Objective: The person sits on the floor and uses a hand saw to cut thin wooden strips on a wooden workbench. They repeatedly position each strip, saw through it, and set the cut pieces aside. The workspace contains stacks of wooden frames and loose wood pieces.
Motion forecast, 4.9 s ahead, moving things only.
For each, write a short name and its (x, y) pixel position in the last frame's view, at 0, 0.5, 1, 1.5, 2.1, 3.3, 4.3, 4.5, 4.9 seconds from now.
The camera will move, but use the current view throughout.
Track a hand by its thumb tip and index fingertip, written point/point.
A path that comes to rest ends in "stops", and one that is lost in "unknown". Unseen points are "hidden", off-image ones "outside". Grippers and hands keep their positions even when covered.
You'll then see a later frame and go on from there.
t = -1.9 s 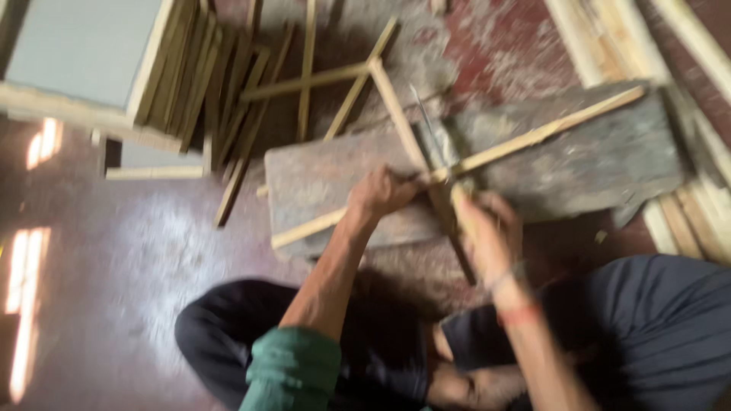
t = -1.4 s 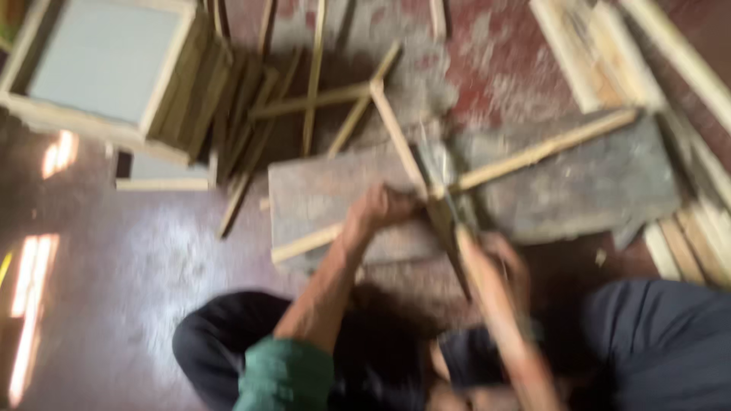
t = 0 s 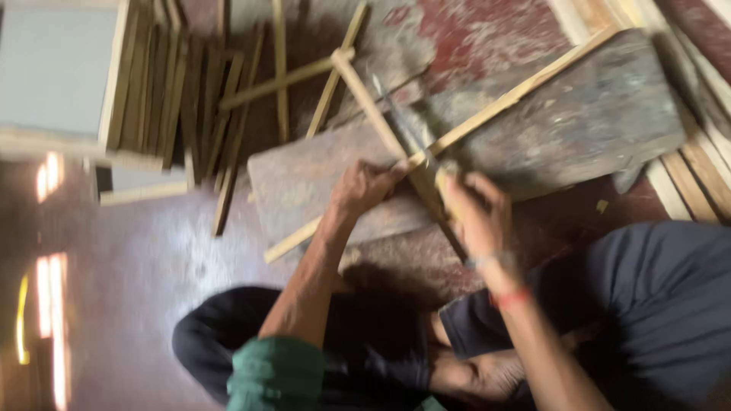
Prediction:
hand saw with wooden handle: (432, 162) (448, 212) (436, 170) (432, 164) (444, 186) (432, 188) (450, 223) (454, 215) (447, 225)
long thin wooden strip: (441, 144) (439, 167) (445, 139) (447, 149) (449, 158) (426, 159) (447, 184) (447, 176) (437, 190)
left hand: (404, 182)/(387, 203) (405, 179)/(389, 203) (406, 173)/(387, 199) (405, 174)/(392, 183) (404, 171)/(389, 170) (395, 173)/(404, 168) (418, 196)/(413, 194) (413, 197)/(401, 206) (414, 210)/(396, 210)
right hand: (449, 193)/(446, 206) (459, 217)/(455, 221) (453, 192)/(452, 198) (449, 198)/(448, 204) (450, 199)/(449, 202) (440, 186)/(441, 194) (467, 243)/(467, 248) (473, 249)/(471, 249) (463, 262)/(467, 250)

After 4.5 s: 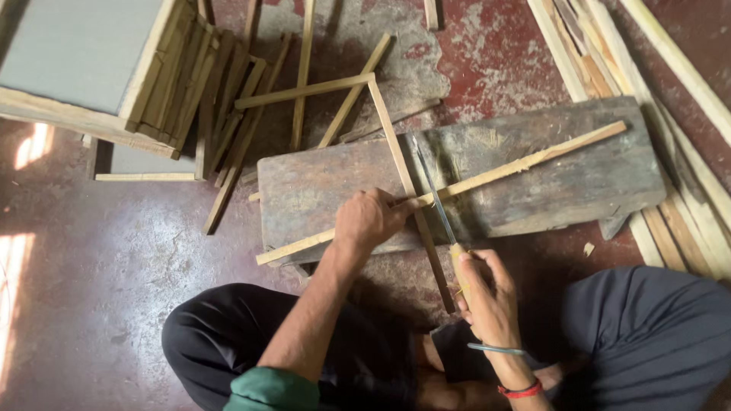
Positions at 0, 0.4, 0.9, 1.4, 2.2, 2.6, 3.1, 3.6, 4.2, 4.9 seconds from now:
hand saw with wooden handle: (449, 229) (444, 238) (436, 226) (435, 229) (427, 185) (432, 198) (433, 196) (426, 209) (437, 203) (440, 224)
long thin wooden strip: (442, 194) (434, 206) (421, 198) (412, 193) (432, 187) (432, 190) (444, 188) (421, 181) (439, 187) (431, 182)
left hand: (410, 210)/(394, 218) (413, 221)/(393, 220) (412, 210)/(386, 212) (395, 193)/(377, 192) (412, 219)/(394, 203) (416, 210)/(397, 203) (410, 203)/(393, 198) (408, 185)/(390, 182) (424, 201)/(402, 197) (414, 192)/(391, 190)
right hand: (464, 262)/(462, 262) (457, 272)/(460, 262) (447, 256)/(451, 250) (446, 249)/(451, 239) (434, 220)/(441, 215) (437, 226)/(443, 215) (436, 220)/(440, 214) (429, 215)/(431, 199) (445, 225)/(448, 216) (445, 241)/(449, 229)

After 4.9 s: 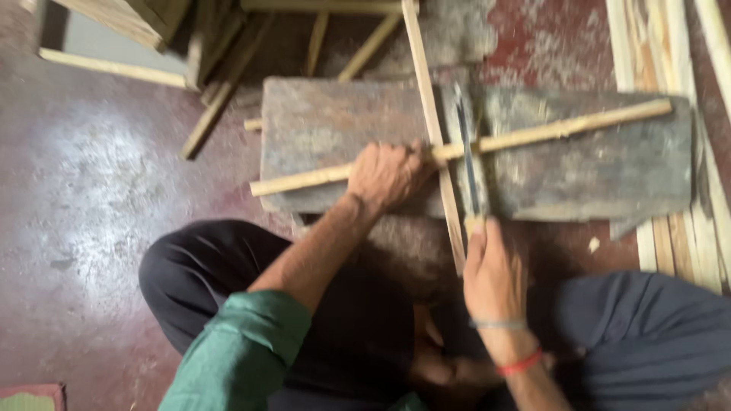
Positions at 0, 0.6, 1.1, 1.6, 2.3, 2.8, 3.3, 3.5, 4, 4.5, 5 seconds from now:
hand saw with wooden handle: (473, 196) (471, 137) (482, 182) (476, 154) (471, 182) (477, 169) (466, 173) (457, 119) (453, 183) (464, 130) (465, 190)
long thin wooden strip: (461, 148) (466, 138) (479, 150) (471, 139) (460, 151) (469, 134) (459, 147) (457, 135) (445, 148) (454, 139) (450, 153)
left hand: (442, 156)/(413, 148) (443, 164)/(413, 153) (440, 154)/(418, 139) (445, 162)/(420, 156) (437, 151)/(418, 141) (426, 156)/(413, 153) (437, 149)/(419, 132) (441, 159)/(420, 142) (427, 151)/(411, 143) (434, 164)/(410, 163) (437, 150)/(415, 147)
right hand: (477, 215)/(479, 203) (478, 185)/(480, 178) (479, 202)/(482, 190) (481, 185)/(481, 184) (473, 199)/(475, 186) (477, 219)/(478, 217) (466, 181)/(468, 179) (459, 173)/(460, 178) (458, 179)/(460, 172) (464, 185)/(461, 186) (469, 193)/(473, 180)

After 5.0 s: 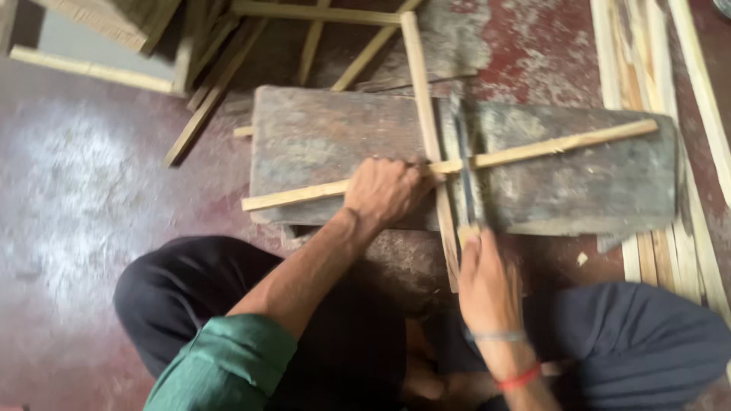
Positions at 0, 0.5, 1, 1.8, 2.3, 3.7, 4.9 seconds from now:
hand saw with wooden handle: (468, 205) (468, 143) (462, 189) (482, 187) (470, 144) (462, 151) (480, 178)
long thin wooden strip: (451, 166) (458, 155) (443, 153) (476, 157) (458, 153) (451, 161) (466, 164)
left hand: (438, 163)/(414, 158) (439, 172)/(412, 165) (418, 153)/(400, 149) (423, 165)/(403, 166) (436, 174)/(416, 170) (436, 182)/(409, 173) (433, 186)/(406, 178)
right hand: (473, 210)/(475, 195) (467, 188)/(464, 189) (464, 208)/(466, 193) (474, 208)/(473, 205) (470, 189)/(468, 194) (460, 192)/(459, 200) (468, 210)/(468, 209)

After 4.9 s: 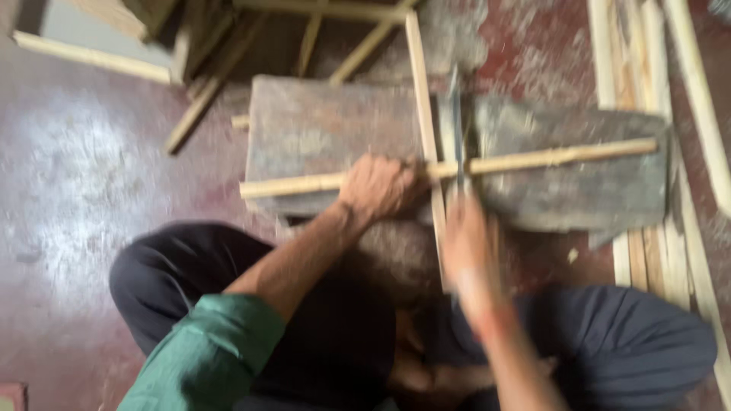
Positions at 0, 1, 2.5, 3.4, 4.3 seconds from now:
hand saw with wooden handle: (461, 179) (446, 155) (451, 177) (455, 236) (453, 237)
long thin wooden strip: (449, 168) (436, 167) (432, 132) (447, 188) (465, 185)
left hand: (419, 190)/(394, 184) (414, 190)/(392, 181) (406, 164)/(391, 161) (424, 199)/(396, 196) (397, 158)/(373, 115)
right hand: (452, 210)/(453, 209) (441, 192)/(444, 196) (456, 235)/(456, 235) (460, 260)/(461, 251) (464, 267)/(461, 253)

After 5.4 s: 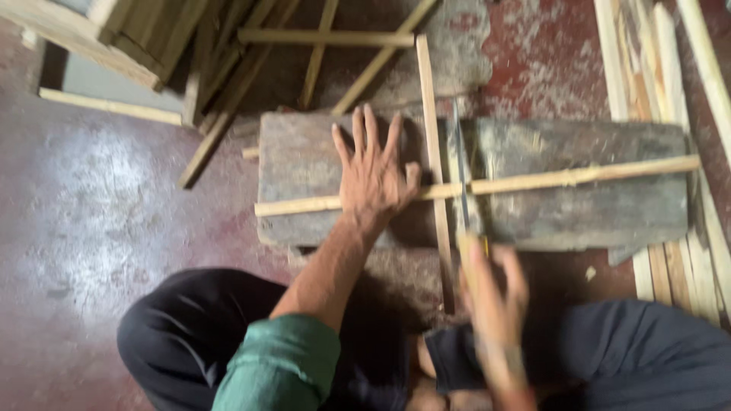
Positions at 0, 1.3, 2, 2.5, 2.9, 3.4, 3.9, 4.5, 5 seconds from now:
hand saw with wooden handle: (466, 219) (471, 227) (466, 227) (460, 223) (470, 250) (461, 183) (463, 243) (463, 243) (461, 180)
long thin wooden strip: (477, 186) (483, 176) (480, 179) (477, 177) (477, 184) (478, 171) (475, 181) (469, 179) (479, 167)
left hand: (414, 166)/(393, 111) (406, 156)/(379, 106) (404, 158)/(376, 109) (408, 158)/(382, 104) (406, 152)/(380, 98) (407, 157)/(380, 105) (406, 152)/(379, 97) (407, 151)/(380, 100) (410, 157)/(384, 103)
right hand: (474, 239)/(469, 244) (477, 252)/(473, 256) (477, 242)/(475, 241) (476, 254)/(473, 253) (479, 252)/(480, 247) (478, 230)/(476, 232) (478, 244)/(475, 241) (475, 251)/(472, 244) (481, 232)/(480, 230)

